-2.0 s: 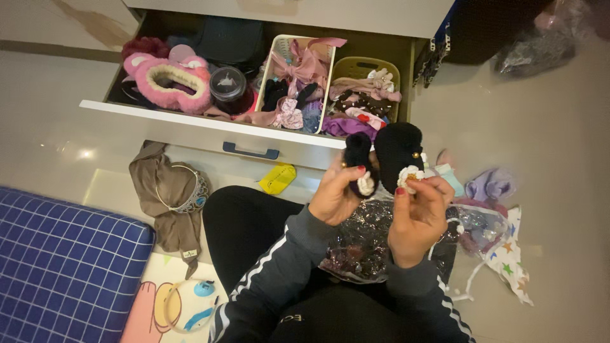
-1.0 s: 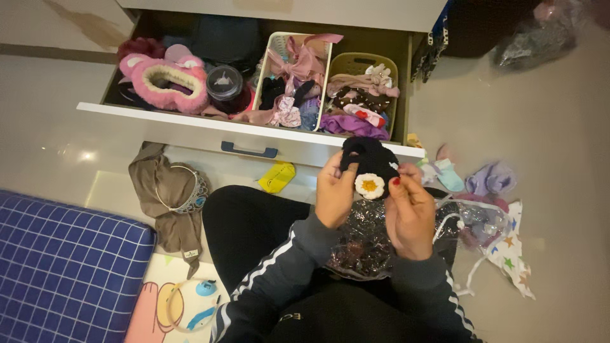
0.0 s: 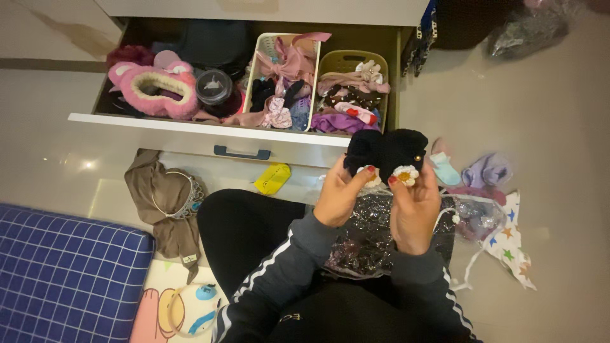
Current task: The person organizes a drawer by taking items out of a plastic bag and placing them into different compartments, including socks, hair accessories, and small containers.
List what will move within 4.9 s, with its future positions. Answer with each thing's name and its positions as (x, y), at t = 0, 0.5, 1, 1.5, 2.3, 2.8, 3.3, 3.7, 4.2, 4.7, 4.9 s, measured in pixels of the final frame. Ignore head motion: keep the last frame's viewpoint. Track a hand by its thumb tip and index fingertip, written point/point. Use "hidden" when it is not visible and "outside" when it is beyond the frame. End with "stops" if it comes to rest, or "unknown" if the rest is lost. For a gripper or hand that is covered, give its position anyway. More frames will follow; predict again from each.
black baby bootie with daisy: (365, 158) (380, 159) (502, 176) (532, 303) (529, 307) stops
black baby bootie with daisy: (404, 157) (418, 158) (543, 194) (550, 327) stops
light blue tulle bow headband: (478, 216) (478, 216) (478, 216) (478, 216) (478, 216) (496, 217) (551, 180) (476, 158) (421, 133) (426, 131) (429, 134)
purple baby sock with cartoon face: hidden hidden hidden hidden hidden hidden (519, 175) (485, 161) (498, 180) (561, 230) (556, 235)
gray-green tulle headband: hidden hidden hidden hidden hidden hidden (532, 161) (504, 144) (504, 149) outside outside
left hand: (368, 171)/(369, 155) (365, 151)/(377, 151) (488, 192)/(481, 185) (520, 291)/(514, 271) (504, 267)/(525, 250) (457, 187)/(470, 173) (462, 195)/(464, 169) (440, 183)/(436, 175) (412, 159)/(413, 142) (414, 157)/(411, 144) (418, 159)/(414, 145)
right hand: (394, 181)/(417, 151) (397, 180)/(415, 158) (485, 203)/(512, 194) (507, 312)/(527, 330) (498, 274)/(521, 280) (489, 237)/(505, 234) (549, 201)/(560, 192) (503, 180)/(524, 154) (512, 184)/(533, 160) (576, 239)/(598, 232) (583, 244)/(607, 235)

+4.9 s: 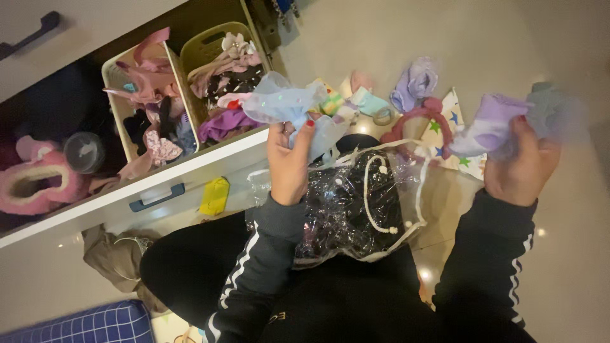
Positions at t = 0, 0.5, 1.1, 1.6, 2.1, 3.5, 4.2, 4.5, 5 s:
light blue tulle bow headband: (288, 108) (342, 125) (316, 160) (300, 177) (283, 144) (230, 203) (222, 212) (203, 216) (209, 222)
purple baby sock with cartoon face: (489, 125) (403, 117) (312, 120) (313, 132) (327, 139) (287, 165) (271, 167) (266, 167) (279, 157)
purple baby sock with cartoon face: hidden hidden hidden hidden (412, 90) (321, 185) (315, 185) (288, 212) (294, 214)
gray-green tulle headband: (551, 111) (457, 91) hidden hidden hidden hidden hidden hidden hidden
left hand: (309, 126)/(300, 110) (359, 147)/(357, 129) (297, 126)/(315, 128) (289, 135)/(314, 145) (314, 153)/(319, 144) (274, 175)/(274, 163) (267, 175)/(270, 166) (267, 179)/(266, 166) (268, 181)/(269, 168)
right hand: (516, 124)/(540, 99) (432, 116)/(440, 88) (393, 122)/(393, 101) (363, 126)/(356, 120) (418, 108)/(405, 101) (336, 197)/(314, 187) (318, 189)/(314, 167) (294, 218)/(276, 194) (301, 222)/(280, 199)

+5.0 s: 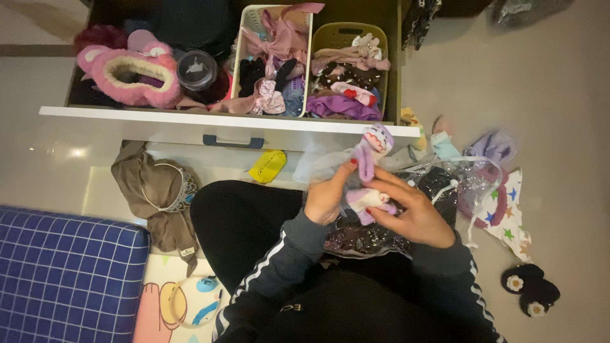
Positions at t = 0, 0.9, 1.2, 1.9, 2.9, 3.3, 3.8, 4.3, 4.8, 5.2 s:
light blue tulle bow headband: (324, 168) (332, 169) (340, 176) (340, 174) (338, 172) (338, 174) (361, 194) (325, 166) (314, 119) (339, 43)
purple baby sock with cartoon face: (372, 151) (380, 166) (385, 166) (392, 168) (372, 164) (375, 158) (396, 150) (352, 135) (339, 108) (339, 108)
purple baby sock with cartoon face: (369, 203) (379, 212) (390, 215) (393, 211) (411, 186) (378, 187) (399, 165) (357, 149) hidden hidden
left hand: (351, 166)/(354, 156) (360, 175)/(359, 164) (368, 184)/(364, 174) (362, 177)/(368, 167) (359, 172)/(362, 155) (363, 174)/(364, 160) (381, 192)/(386, 185) (337, 155)/(340, 147) (286, 96)/(315, 87) (325, 15)/(323, 0)
right hand: (371, 213)/(364, 184) (387, 220)/(370, 193) (395, 225)/(378, 192) (398, 216)/(386, 186) (416, 191)/(402, 172) (385, 184)/(374, 170) (399, 151)/(410, 146) (366, 167)/(359, 131) (340, 96)/(327, 84) (364, 20)/(349, 20)

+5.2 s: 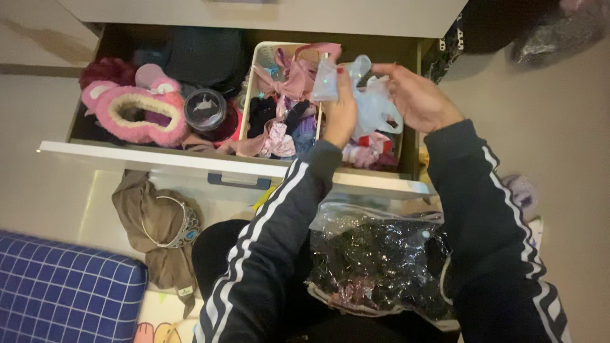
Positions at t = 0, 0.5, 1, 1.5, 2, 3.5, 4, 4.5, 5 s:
light blue tulle bow headband: (360, 95) (373, 94) (373, 99) (363, 113) stops
clear plastic drawstring bag: (381, 262) (381, 262) (381, 262) (381, 262) (381, 262) (403, 279) (403, 271) (403, 278) (400, 284)
small colorful hair clips: hidden hidden hidden hidden hidden (349, 298) (349, 293) (346, 297) (338, 293)
left hand: (347, 68)/(345, 51) (351, 85)/(345, 59) (359, 125)/(361, 108) (393, 142)/(396, 121) (434, 225)/(444, 206) (322, 255)/(330, 249) (320, 258)/(328, 252) stops
right hand: (388, 78)/(372, 75) (381, 92)/(376, 77) (370, 127)/(368, 106) (447, 169)/(447, 159) (492, 224)/(492, 218) (470, 317)/(477, 296) (457, 309)/(456, 290) (441, 316)/(427, 289) outside/(387, 280)

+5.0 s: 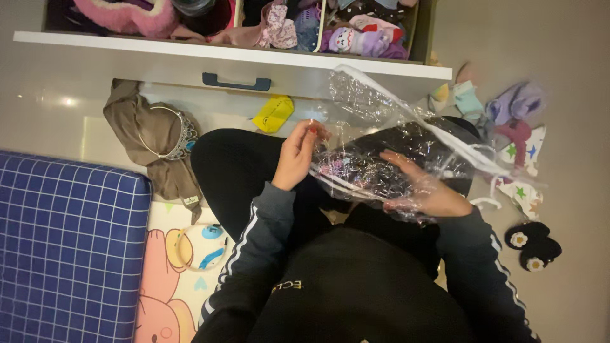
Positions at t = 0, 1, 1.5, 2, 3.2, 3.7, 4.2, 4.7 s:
clear plastic drawstring bag: (396, 148) (394, 136) (394, 137) (387, 132) (392, 118) (380, 114) (371, 108) (366, 110)
small colorful hair clips: (334, 171) (335, 157) (329, 159) (322, 162) (334, 123) (335, 115) (336, 106) (338, 98)
left hand: (313, 131)/(321, 127) (315, 116)/(321, 112) (318, 114)/(324, 110) (308, 105)/(308, 100) (296, 115)/(323, 97) (318, 89)/(342, 74) (296, 77)/(310, 38) (323, 112)/(290, 76)
right hand: (385, 209)/(382, 153) (398, 168)/(394, 157) (339, 169)/(321, 152) (328, 179)/(315, 156) (359, 101)/(335, 95) (361, 85)/(342, 69) (350, 68)/(340, 52) (342, 83)/(327, 71)

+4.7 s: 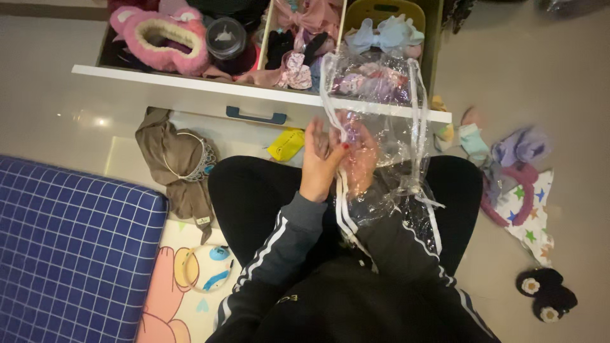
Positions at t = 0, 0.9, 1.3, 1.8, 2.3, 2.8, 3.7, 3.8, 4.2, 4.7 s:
clear plastic drawstring bag: (379, 152) (377, 146) (397, 164) (391, 190) stops
small pink jar with white lid: hidden hidden hidden hidden hidden (322, 2) (357, 128) (357, 130) (364, 136) (369, 142)
small colorful hair clips: (355, 139) hidden hidden hidden hidden (398, 68) (405, 110) (405, 115) hidden hidden
left hand: (341, 150)/(314, 118) (343, 155)/(329, 135) (354, 195)/(354, 180) (353, 105)/(354, 103) (328, 34)/(326, 27) (328, 29)/(314, 2) (355, 141)/(344, 118) (354, 145)/(343, 122) (339, 128)/(358, 140) (371, 170)/(368, 134)
right hand: (360, 127)/(347, 116) (383, 179)/(374, 185) (472, 196)/(485, 221) (387, 42)/(404, 67) (384, 50)/(379, 72) (382, 38)/(366, 55) (379, 118)/(393, 132) (377, 122)/(384, 133) (371, 138)/(384, 140) (380, 139)/(390, 146)

